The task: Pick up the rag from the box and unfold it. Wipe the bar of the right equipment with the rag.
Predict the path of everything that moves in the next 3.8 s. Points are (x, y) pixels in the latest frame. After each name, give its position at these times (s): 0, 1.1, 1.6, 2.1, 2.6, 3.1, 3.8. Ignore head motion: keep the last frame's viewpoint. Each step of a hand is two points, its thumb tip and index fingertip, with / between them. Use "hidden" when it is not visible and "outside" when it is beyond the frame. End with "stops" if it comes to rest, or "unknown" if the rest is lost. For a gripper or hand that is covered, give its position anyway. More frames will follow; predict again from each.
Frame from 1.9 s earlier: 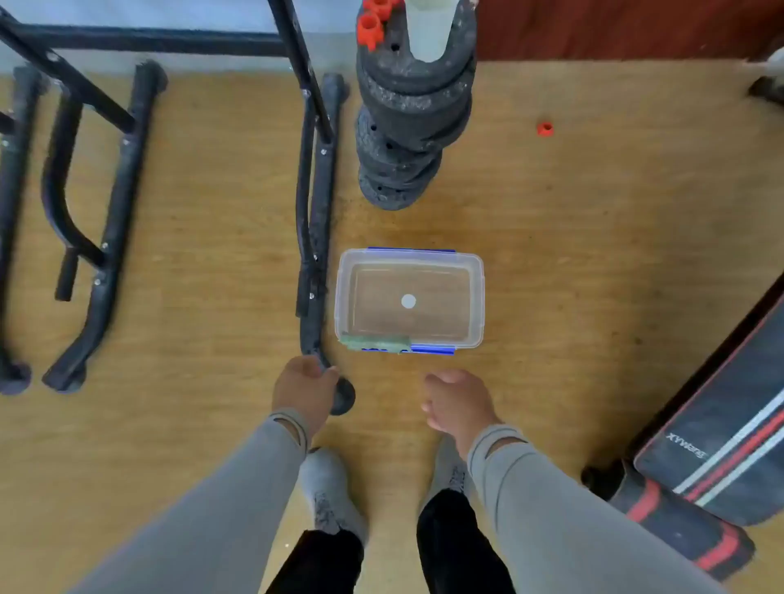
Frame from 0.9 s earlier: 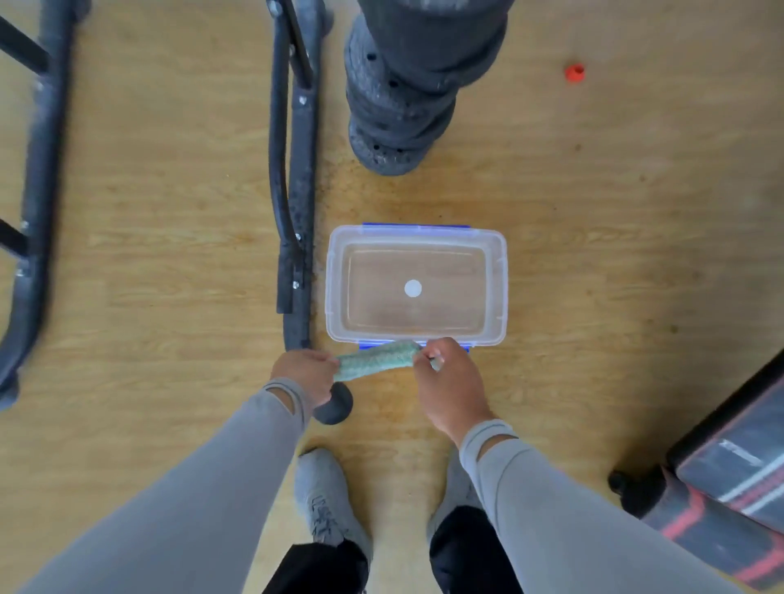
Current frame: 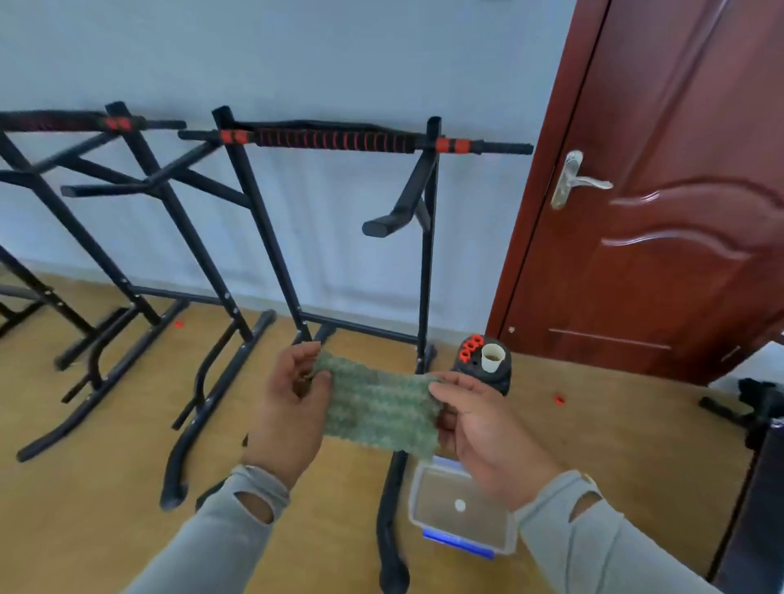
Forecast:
green striped rag: (377, 405) (159, 277) (279, 159) (367, 143) (494, 81) (476, 146) (505, 138)
left hand: (326, 369)/(322, 347) (126, 248)/(137, 259) (256, 125)/(263, 140) (335, 114)/(338, 121) (420, 127)/(428, 121) (430, 152)/(437, 141) (427, 161)/(435, 145)
right hand: (428, 389)/(421, 385) (175, 270)/(207, 278) (291, 132)/(287, 137) (380, 122)/(370, 124) (490, 83)/(495, 85) (473, 141)/(481, 137) (511, 134)/(499, 141)

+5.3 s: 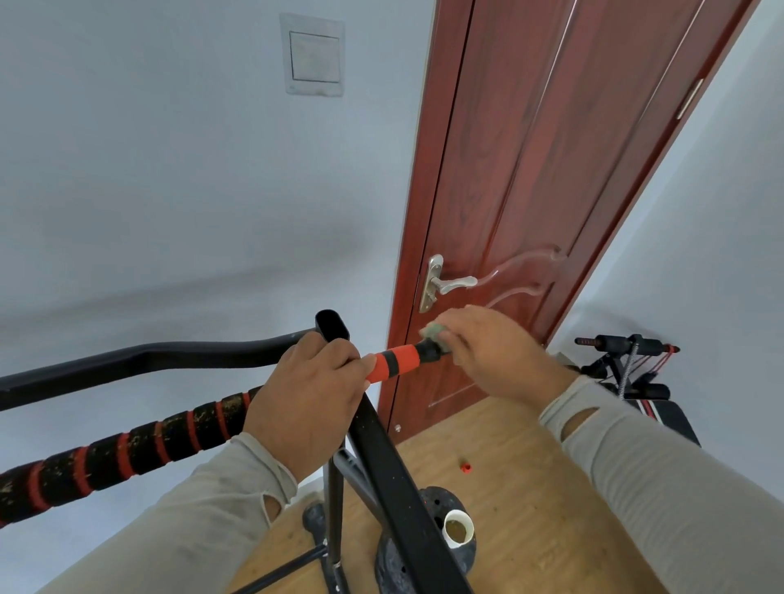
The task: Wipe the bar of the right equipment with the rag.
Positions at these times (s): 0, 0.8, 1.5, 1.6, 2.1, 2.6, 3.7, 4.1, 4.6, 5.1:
green striped rag: (435, 333) (416, 337) (479, 323) (438, 330) (236, 392) (111, 434) (49, 464) (281, 371) (252, 376) (44, 461)
left hand: (351, 402)/(357, 371) (350, 398)/(357, 369) (358, 380)/(364, 358) (331, 383)/(345, 339) (6, 512)/outside (11, 512)/outside (6, 517)/outside (1, 521)/outside (2, 522)/outside outside
right hand: (439, 330)/(439, 348) (423, 341)/(422, 356) (489, 298)/(476, 314) (454, 294)/(433, 307) (246, 395)/(245, 402) (156, 461)/(101, 439) (53, 462)/(63, 487) (306, 391)/(290, 389) (287, 400)/(254, 381) (33, 460)/(68, 479)

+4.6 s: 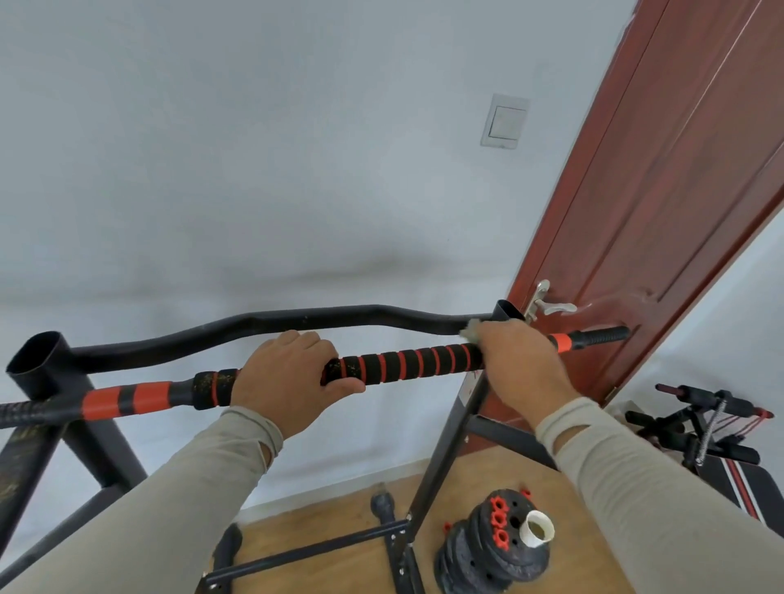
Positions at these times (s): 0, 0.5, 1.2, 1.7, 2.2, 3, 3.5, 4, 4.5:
green striped rag: (473, 331) (377, 352) (230, 373) (211, 362) (264, 356) (315, 352) (359, 344) (255, 361) (374, 339)
left hand: (366, 378)/(331, 370) (340, 386)/(322, 334) (225, 403)/(205, 387) (219, 402)/(198, 390) (164, 407)/(139, 407) (174, 415)/(147, 400) (232, 397)/(195, 388) stops
right hand: (499, 349)/(472, 335) (379, 348)/(382, 367) (244, 385)/(233, 374) (220, 384)/(222, 381) (293, 371)/(267, 370) (325, 368)/(320, 363) (376, 357)/(363, 358) (274, 380)/(260, 369) (388, 361)/(375, 358)

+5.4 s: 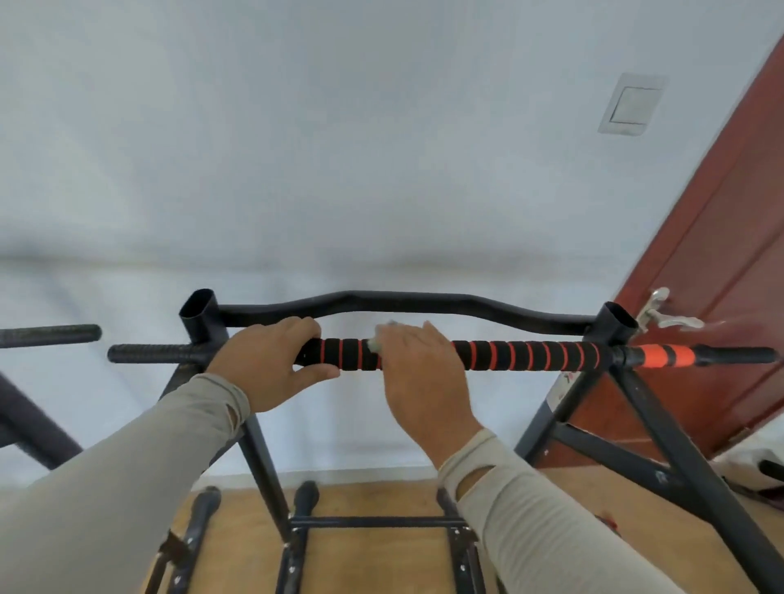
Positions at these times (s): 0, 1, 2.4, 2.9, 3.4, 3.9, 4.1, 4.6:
green striped rag: (376, 340) (469, 334) (346, 337) (495, 327) (504, 340) (351, 334) (367, 333) (475, 327)
left hand: (336, 367)/(312, 349) (310, 361)/(300, 346) (319, 373)/(308, 349) (322, 369)/(317, 343) (320, 371)/(304, 350) (319, 365)/(317, 329) (314, 356)/(310, 334) (322, 382)/(311, 350)
right hand: (381, 355)/(378, 338) (486, 364)/(476, 345) (346, 368)/(336, 351) (494, 364)/(476, 364) (522, 366)/(510, 357) (350, 350)/(348, 348) (377, 358)/(368, 342) (464, 352)/(459, 356)

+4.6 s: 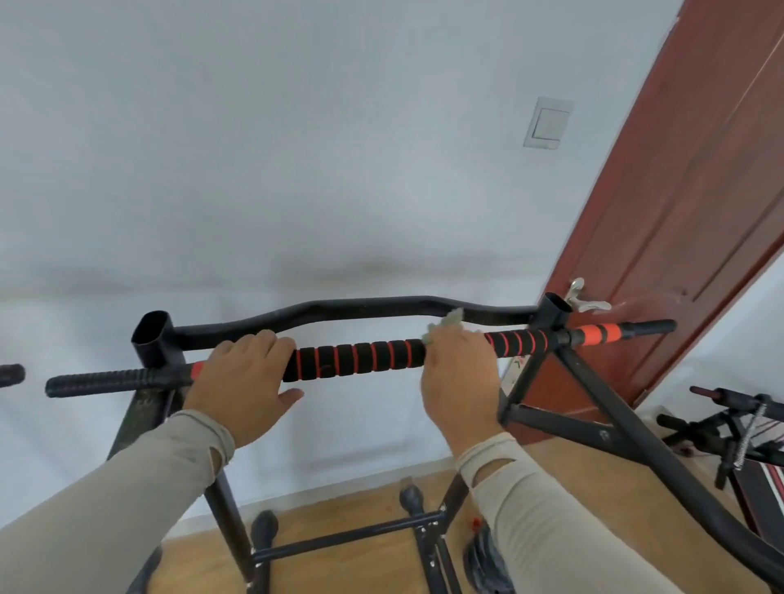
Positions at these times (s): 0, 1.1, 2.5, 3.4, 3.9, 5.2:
green striped rag: (446, 323) (310, 341) (449, 325) (361, 330) (267, 352) (99, 383)
left hand: (299, 395)/(285, 364) (294, 368)/(288, 345) (300, 375)/(292, 354) (297, 379)/(285, 363) (145, 404)/(173, 372) (35, 394)/(59, 409)
right hand: (438, 348)/(433, 352) (325, 360)/(311, 352) (443, 350)/(431, 353) (347, 360)/(341, 361) (271, 347)/(276, 374) (84, 387)/(115, 404)

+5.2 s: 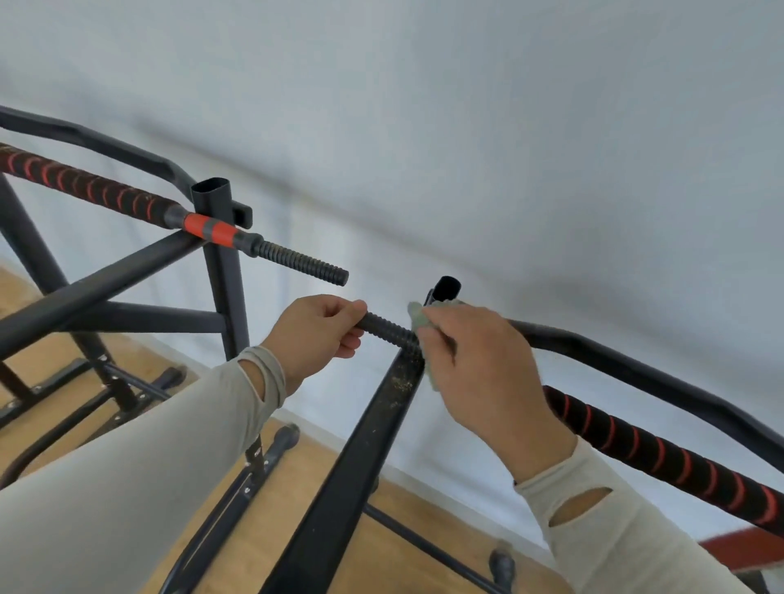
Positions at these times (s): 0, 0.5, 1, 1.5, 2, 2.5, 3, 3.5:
green striped rag: (423, 325) (382, 339) (421, 348) (407, 351) (348, 325) (421, 354) (391, 349) (345, 332)
left hand: (359, 302)/(363, 321) (358, 313)/(363, 328) (351, 315)/(360, 321) (337, 333)/(342, 326) (339, 333)/(343, 326) (347, 314)/(350, 338) (348, 301)/(345, 344) (349, 314)/(358, 328)
right hand: (414, 323)/(423, 347) (396, 326)/(403, 343) (434, 334)/(455, 350) (407, 329)/(406, 345) (349, 305)/(349, 323) (421, 336)/(428, 353) (401, 351)/(398, 354) (366, 349)/(360, 345)

